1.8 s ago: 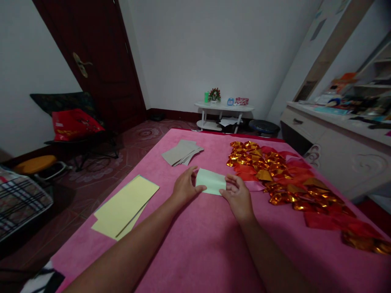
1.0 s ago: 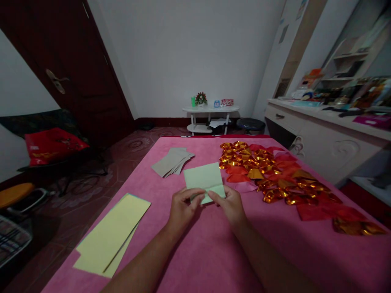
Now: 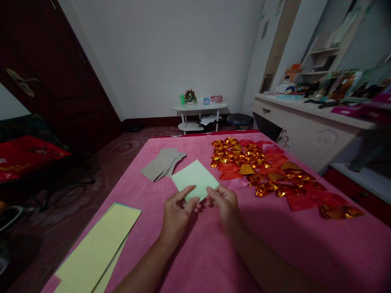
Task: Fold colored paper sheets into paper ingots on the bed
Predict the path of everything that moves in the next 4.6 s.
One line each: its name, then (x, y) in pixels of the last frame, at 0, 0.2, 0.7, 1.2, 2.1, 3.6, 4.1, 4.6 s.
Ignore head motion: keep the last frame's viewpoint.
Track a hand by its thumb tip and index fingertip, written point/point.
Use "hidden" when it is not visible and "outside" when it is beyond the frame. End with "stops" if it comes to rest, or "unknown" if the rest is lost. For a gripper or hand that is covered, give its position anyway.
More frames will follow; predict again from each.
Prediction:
light green paper sheet: (195, 180) (195, 184) (196, 189) (198, 202) (196, 205) (197, 199) (198, 198) (198, 193)
left hand: (200, 197)/(194, 185) (197, 197)/(192, 186) (189, 197)/(193, 189) (188, 187)/(190, 195) (190, 195)/(190, 188) (193, 197)/(190, 188) (192, 198)/(192, 193) (192, 196)/(194, 194)
right hand: (209, 186)/(210, 197) (224, 179)/(220, 184) (207, 190)/(207, 191) (207, 188)/(210, 191) (201, 201)/(200, 188) (205, 194)/(208, 183) (206, 194)/(206, 185) (205, 193)/(205, 191)

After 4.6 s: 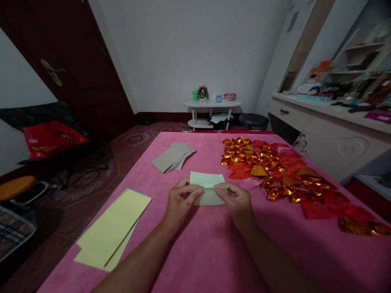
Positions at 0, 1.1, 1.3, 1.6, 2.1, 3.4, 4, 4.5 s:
light green paper sheet: (208, 188) (212, 189) (212, 191) (213, 193) (212, 193) (214, 198) (213, 194) hidden
left hand: (202, 190)/(204, 189) (203, 193)/(207, 192) (204, 194)/(208, 193) (203, 193)/(208, 193) (201, 191)/(204, 193) (199, 190)/(195, 194) (207, 192)/(210, 195) (211, 197)/(210, 199)
right hand: (216, 189)/(215, 187) (222, 186)/(222, 185) (223, 185)/(223, 184) (224, 184)/(226, 184) (224, 185)/(225, 185) (227, 185)/(231, 186) (222, 186)/(227, 188) (213, 194)/(210, 196)

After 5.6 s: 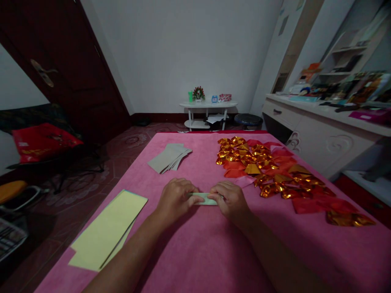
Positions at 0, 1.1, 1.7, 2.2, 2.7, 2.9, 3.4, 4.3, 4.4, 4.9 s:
light green paper sheet: (205, 199) (206, 210) (202, 203) (201, 200) (199, 207) (198, 207) (187, 182) (197, 191) (199, 188) (208, 204)
left hand: (203, 197)/(198, 197) (200, 196)/(198, 201) (193, 188)/(190, 192) (191, 185)/(187, 192) (196, 191)/(195, 195) (193, 189)/(193, 192) (176, 174)/(178, 178) (183, 181)/(188, 181) (181, 181)/(187, 180) (189, 189)/(193, 196)
right hand: (209, 193)/(212, 199) (204, 198)/(205, 202) (210, 192)/(212, 200) (212, 191)/(210, 198) (208, 195)/(209, 204) (209, 194)/(210, 202) (222, 180)/(221, 187) (219, 181)/(206, 188) (222, 179)/(210, 184) (213, 183)/(207, 185)

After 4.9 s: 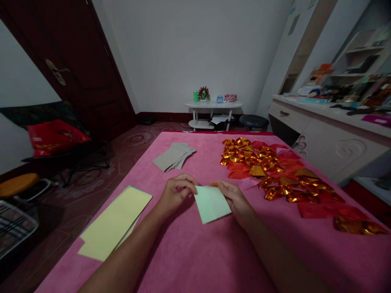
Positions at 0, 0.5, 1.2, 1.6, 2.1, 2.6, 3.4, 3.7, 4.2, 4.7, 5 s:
light green paper sheet: (212, 203) (209, 195) (207, 205) (210, 201) (208, 205) (208, 206) (205, 209) stops
left hand: (194, 187)/(198, 194) (195, 182)/(199, 179) (205, 189)/(205, 189) (203, 189)/(205, 184) (200, 195)/(198, 197) (191, 202)/(205, 204) (197, 225)/(201, 227) (194, 218)/(193, 225) (196, 220)/(194, 228) (193, 215)/(190, 223) (193, 213)/(189, 222)
right hand: (217, 183)/(211, 185) (213, 187)/(215, 181) (215, 188)/(215, 181) (220, 184)/(220, 183) (216, 188)/(220, 184) (226, 200)/(214, 202) (224, 220)/(223, 224) (223, 214)/(220, 216) (223, 210)/(225, 216) stops

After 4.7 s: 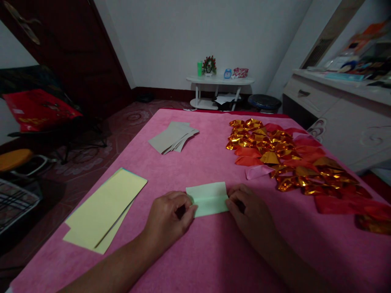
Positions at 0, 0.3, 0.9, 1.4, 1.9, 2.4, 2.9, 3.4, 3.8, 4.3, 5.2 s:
light green paper sheet: (208, 199) (208, 198) (208, 198) (207, 199) (208, 176) (211, 172) (207, 169) (206, 170) (204, 168) (208, 167) (208, 168)
left hand: (194, 206)/(190, 214) (193, 204)/(189, 214) (193, 204)/(189, 209) (195, 206)/(190, 186) (202, 180)/(197, 172) (195, 173)/(196, 172) (199, 177)/(202, 171) (198, 177)/(198, 174) (199, 177)/(196, 172) (199, 176)/(200, 180) (198, 176)/(198, 181)
right hand: (230, 200)/(231, 208) (229, 198)/(231, 206) (228, 200)/(231, 206) (221, 203)/(228, 198) (217, 178)/(221, 175) (222, 170)/(229, 172) (221, 171)/(222, 163) (217, 176)/(223, 172) (217, 175)/(218, 174) (225, 170)/(222, 166) (229, 170)/(228, 170)

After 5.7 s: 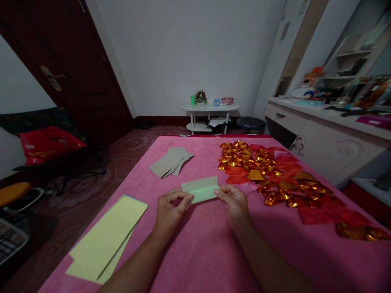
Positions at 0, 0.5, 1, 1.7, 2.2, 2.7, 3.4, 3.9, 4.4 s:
light green paper sheet: (201, 190) (200, 188) (198, 187) (201, 191) (200, 194) (196, 197) (189, 214) stops
left hand: (191, 195)/(192, 200) (191, 194)/(191, 198) (190, 194)/(190, 198) (192, 196)/(191, 198) (191, 198)/(187, 201) (184, 194)/(181, 190) (183, 201)/(186, 197) (184, 204)/(188, 206) (186, 223)/(186, 211)
right hand: (216, 191)/(220, 191) (217, 189)/(215, 188) (215, 189)/(213, 188) (216, 191)/(219, 194) (214, 193)/(217, 197) (208, 203)/(213, 198) (195, 228)/(195, 204) (193, 232)/(188, 211) (203, 233)/(195, 223)

